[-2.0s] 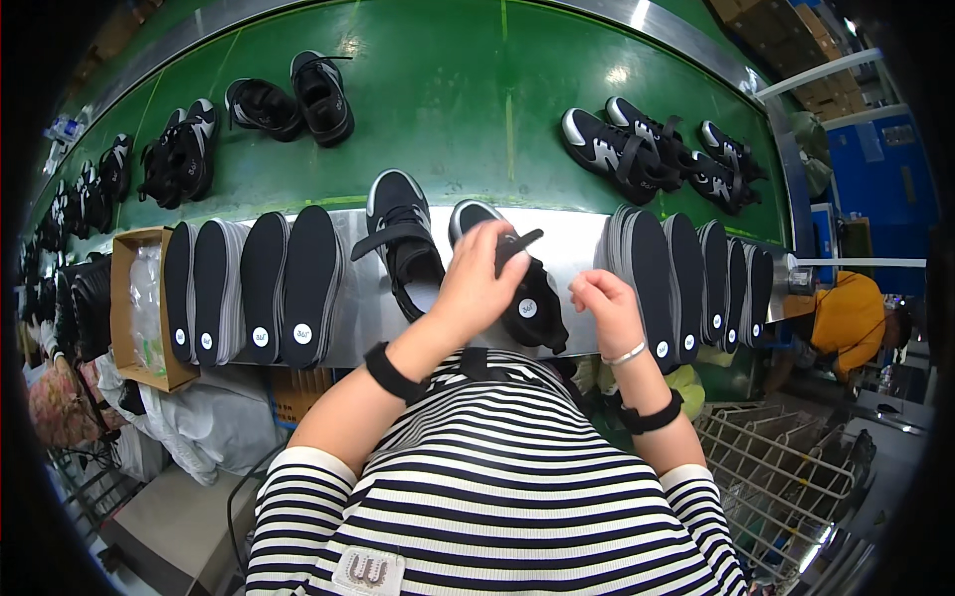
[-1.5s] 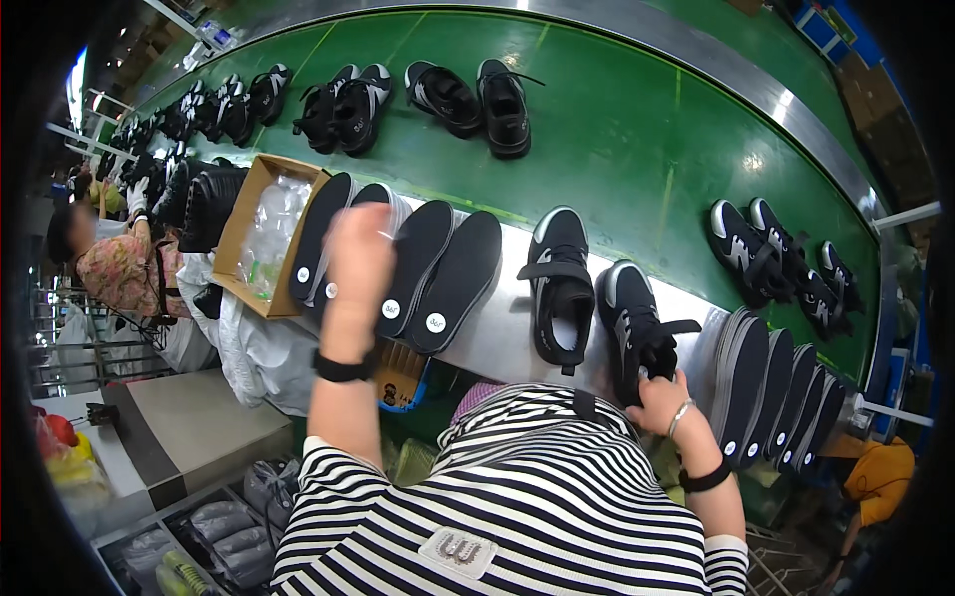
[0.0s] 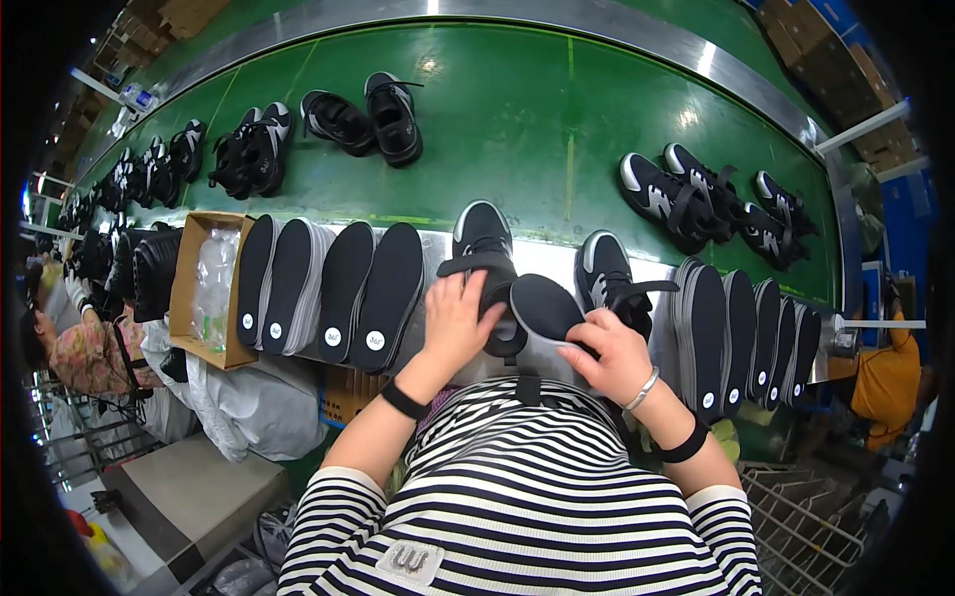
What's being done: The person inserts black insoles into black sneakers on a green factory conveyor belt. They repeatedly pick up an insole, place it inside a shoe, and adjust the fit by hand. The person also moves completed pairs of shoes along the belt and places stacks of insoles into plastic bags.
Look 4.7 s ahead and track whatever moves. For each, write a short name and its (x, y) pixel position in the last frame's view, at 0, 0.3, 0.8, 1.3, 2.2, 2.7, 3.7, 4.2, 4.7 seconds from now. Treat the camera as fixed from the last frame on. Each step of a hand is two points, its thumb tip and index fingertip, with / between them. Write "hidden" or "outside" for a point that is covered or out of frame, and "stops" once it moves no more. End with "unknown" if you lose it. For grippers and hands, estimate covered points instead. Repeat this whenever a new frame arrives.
black and silver sneaker: (486, 271) (519, 276) (531, 269) (532, 282) (534, 298) (535, 296) (541, 304) (541, 304) (517, 203)
black and silver sneaker: (612, 291) (612, 291) (612, 291) (612, 291) (612, 291) (612, 291) (612, 291) (606, 297) (573, 230)
black insole: (552, 316) (552, 339) (549, 297) (551, 309) (555, 330) (555, 331) (555, 331) (555, 331) hidden
left hand: (495, 304)/(480, 275) (525, 277)/(526, 266) (539, 282)/(532, 276) (534, 282)/(532, 280) (536, 291)/(538, 285) (542, 295)/(545, 282) (458, 274)/(467, 264) (395, 262)/(376, 238) (530, 236)/(530, 194)
right hand: (565, 353)/(573, 339) (580, 367)/(581, 365) (539, 344)/(554, 329) (544, 338)/(544, 334) (562, 377)/(562, 374) (539, 358)/(548, 335) (654, 334)/(653, 324) (613, 345)/(620, 319) (673, 255)/(681, 232)

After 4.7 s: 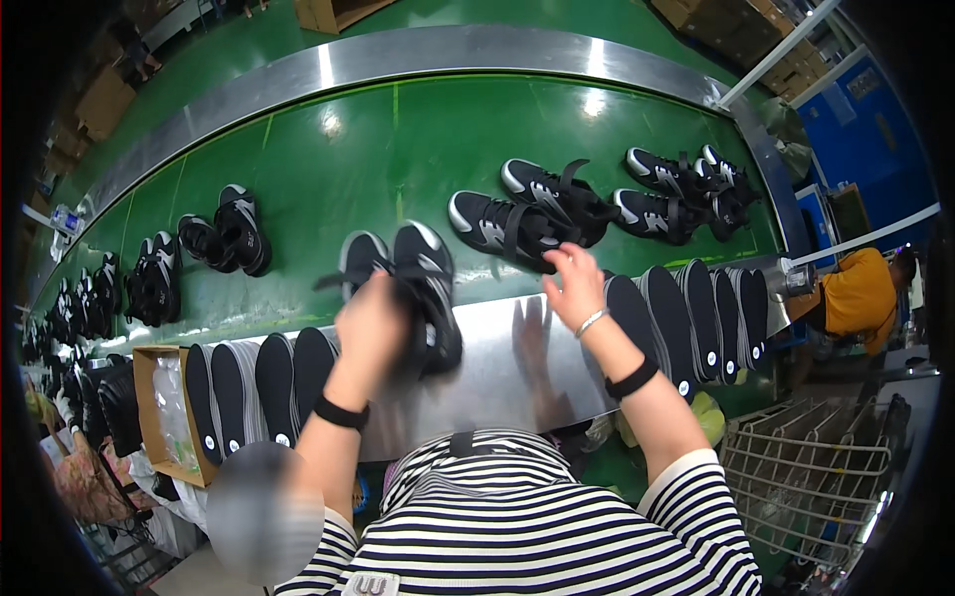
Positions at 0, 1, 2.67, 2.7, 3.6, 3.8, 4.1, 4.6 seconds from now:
black and silver sneaker: (373, 283) (305, 244) stops
black and silver sneaker: (428, 295) (350, 234) stops
black and silver sneaker: (507, 231) (443, 316) (466, 337) stops
black and silver sneaker: (557, 200) (506, 322) (522, 324) (523, 323) (534, 347) (531, 344) (533, 342) (540, 345)
black insole: (633, 325) (633, 325) (591, 410) (592, 410) (561, 365) hidden hidden hidden
left hand: (391, 312)/(379, 273) (458, 367)/(431, 330) (531, 359)/(540, 313) (533, 357)/(539, 316) (533, 335)/(523, 318) (534, 335)/(524, 316) (537, 333)/(528, 317) (544, 333)/(536, 316)
right hand: (547, 281)/(550, 255) (500, 405)/(500, 377) (576, 400)/(582, 416) (576, 402)/(584, 420) (584, 394)/(586, 388) (553, 370)/(555, 369) (558, 378)/(557, 375) (579, 385)/(578, 380)

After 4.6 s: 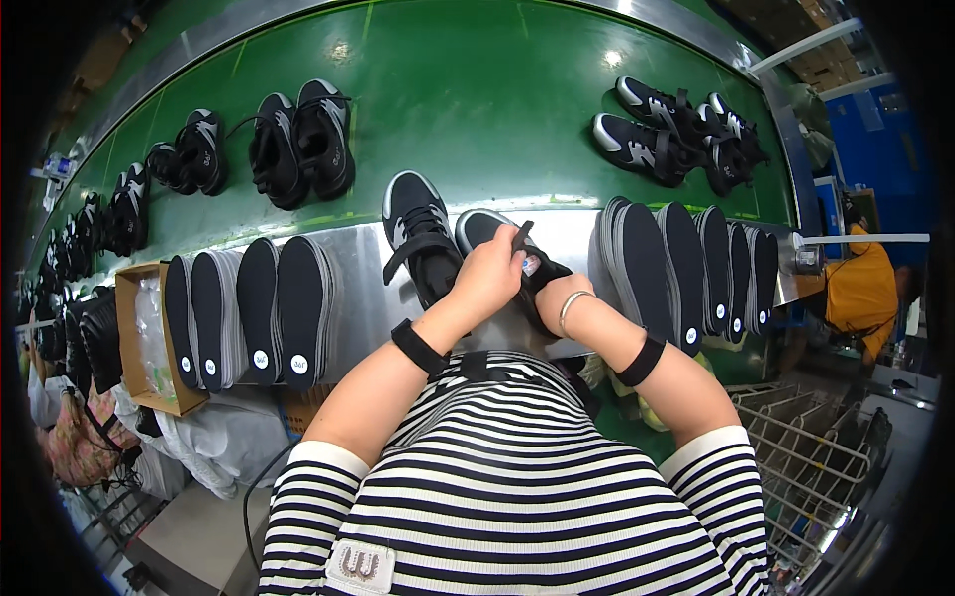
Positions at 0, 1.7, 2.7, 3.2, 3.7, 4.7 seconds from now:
black and silver sneaker: (419, 238) (419, 238) (419, 238) (419, 238) (419, 238) (473, 244)
black and silver sneaker: (512, 268) (527, 277) (544, 268) (553, 262) (565, 256) (565, 256)
black insole: (258, 310) (258, 310) (258, 310) (260, 303) (500, 261) (500, 276)
left hand: (519, 255)/(511, 236) (244, 279)/(238, 267) (344, 331)/(310, 303) (278, 335)/(240, 329) (513, 339)/(505, 310) (486, 234)/(478, 224)
right hand: (555, 320)/(555, 315) (574, 299)/(582, 274) (578, 292)/(576, 281) (584, 290)/(588, 289) (487, 296)/(520, 259) (509, 309)/(515, 289)

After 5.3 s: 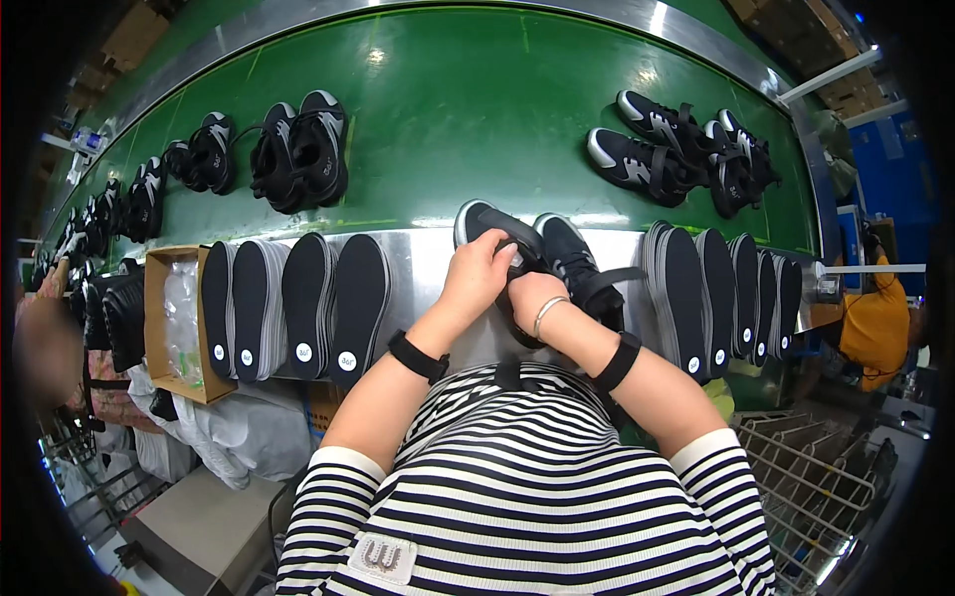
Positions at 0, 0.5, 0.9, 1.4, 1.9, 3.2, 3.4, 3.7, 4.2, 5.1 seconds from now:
black and silver sneaker: (504, 261) (509, 266) (516, 271) (517, 272) (520, 276) (528, 265) (525, 265) (498, 192) (434, 117) (434, 117)
black and silver sneaker: (579, 273) (579, 273) (579, 273) (579, 273) (579, 273) (604, 280) (603, 281) (561, 244) (503, 128) (503, 128)
black and silver sneaker: (637, 165) (637, 165) (637, 165) (637, 165) (637, 165) (637, 165) (637, 165) (637, 165) (637, 165) (586, 249)
black and silver sneaker: (662, 125) (662, 125) (662, 125) (662, 125) (662, 125) (662, 125) (662, 125) (662, 125) (662, 125) (655, 248)
left hand: (512, 248)/(502, 236) (516, 251)/(510, 242) (522, 251)/(512, 241) (522, 263)/(519, 258) (525, 253)/(522, 250) (574, 335)/(559, 280) (611, 323)/(581, 250) (531, 235)/(535, 198) (529, 271)/(521, 240) (592, 306)/(547, 252)
right hand: (522, 310)/(523, 306) (539, 317)/(541, 316) (558, 348)/(555, 339) (531, 280)/(526, 285) (563, 281)/(556, 281) (620, 303)/(614, 303) (633, 314)/(632, 311) (613, 305)/(606, 297) (674, 204)/(678, 183) (602, 327)/(615, 314)

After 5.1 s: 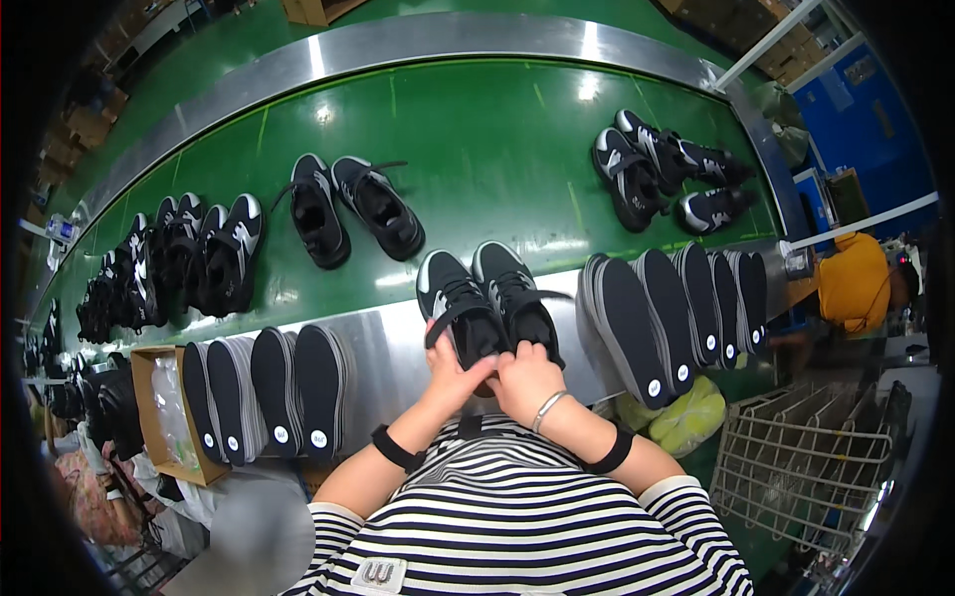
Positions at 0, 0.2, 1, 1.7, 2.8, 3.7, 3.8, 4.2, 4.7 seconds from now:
black and silver sneaker: (460, 313) (433, 329) (454, 322) stops
black and silver sneaker: (516, 302) (497, 332) (503, 342) (498, 340) (516, 340) (535, 341) (531, 338) (537, 342) (544, 343)
black insole: (628, 328) (628, 328) (628, 328) (628, 328) (628, 328) (629, 333) (612, 358) (586, 405) (581, 366)
left hand: (489, 361)/(438, 317) (429, 366)/(407, 329) (493, 337)/(485, 323) (503, 324)/(490, 310) (366, 400)/(319, 373) (549, 367)/(542, 318) (537, 364)/(541, 325) (566, 354)/(551, 328) (559, 334)/(548, 329)
right hand: (493, 383)/(508, 366) (502, 406)/(507, 383) (516, 339)/(513, 326) (513, 382)/(513, 379) (545, 380)/(554, 373) (621, 355)/(627, 336) (605, 378)/(614, 364) (564, 378)/(573, 379) (600, 393)/(602, 385)

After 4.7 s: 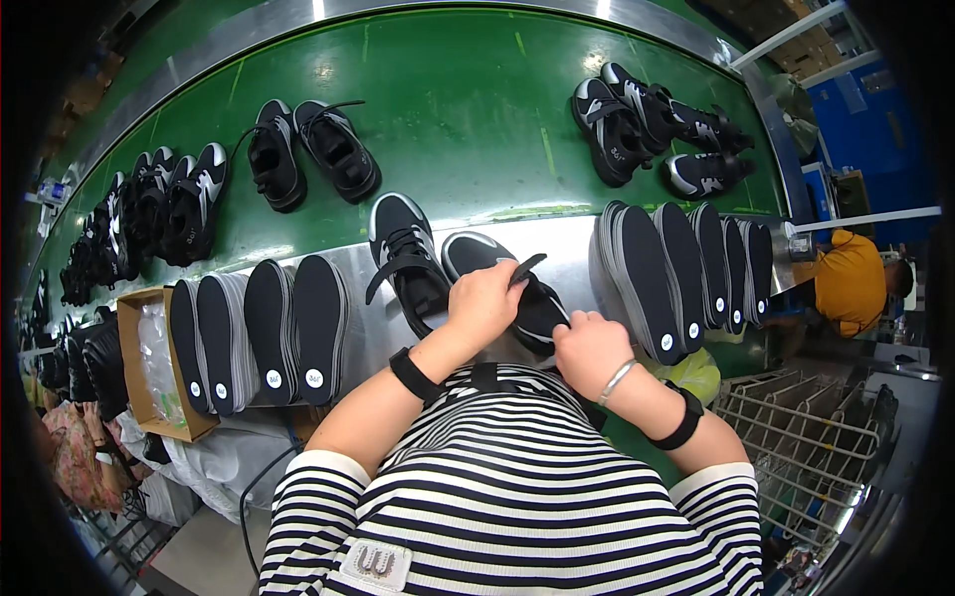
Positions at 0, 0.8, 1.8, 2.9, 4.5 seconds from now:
black and silver sneaker: (407, 261) (407, 261) (407, 261) (445, 260) (496, 270)
black and silver sneaker: (504, 289) (511, 284) (590, 265) stops
black insole: (269, 329) (269, 329) (287, 311) (513, 312) hidden
left hand: (523, 282)/(512, 276) (538, 281)/(529, 269) (302, 348)/(265, 335) (474, 301)/(472, 271) (504, 253)/(500, 251)
right hand: (565, 351)/(569, 342) (557, 340)/(556, 332) (487, 353)/(476, 318) (532, 353)/(547, 340) (531, 312)/(528, 306)

